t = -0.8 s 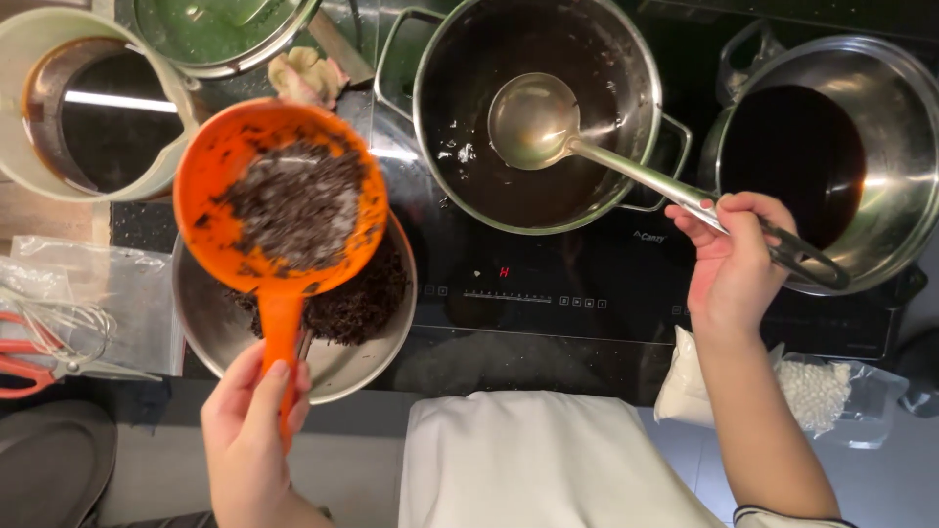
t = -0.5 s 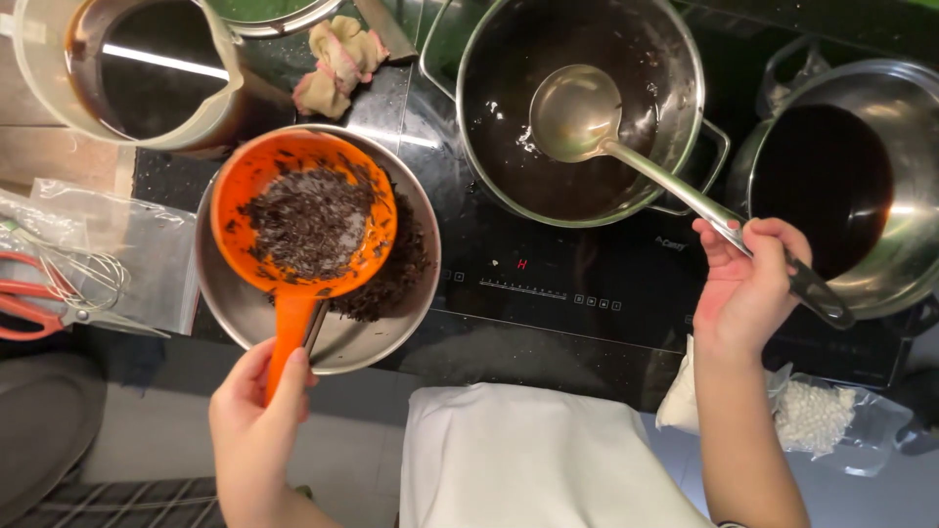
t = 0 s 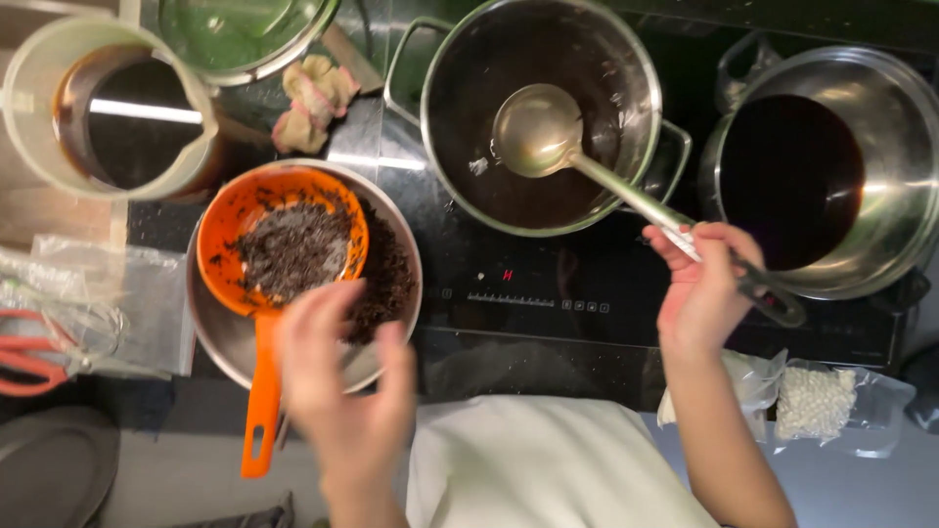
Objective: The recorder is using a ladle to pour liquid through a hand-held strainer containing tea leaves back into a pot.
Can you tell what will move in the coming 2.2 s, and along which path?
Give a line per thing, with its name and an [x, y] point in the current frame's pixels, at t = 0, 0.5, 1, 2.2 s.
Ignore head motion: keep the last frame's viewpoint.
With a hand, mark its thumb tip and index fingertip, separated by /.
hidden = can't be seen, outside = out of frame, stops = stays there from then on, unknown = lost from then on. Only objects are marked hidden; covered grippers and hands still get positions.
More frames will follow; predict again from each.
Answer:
steel ladle: [594, 170] [589, 180] [580, 188] [619, 159]
left hand: [386, 326]/[346, 290] [516, 316]/[509, 281] [517, 313]/[513, 281] [512, 304]/[509, 279]
right hand: [703, 234]/[704, 230] [698, 235]/[691, 227] [710, 225]/[675, 233] [743, 250]/[738, 237]

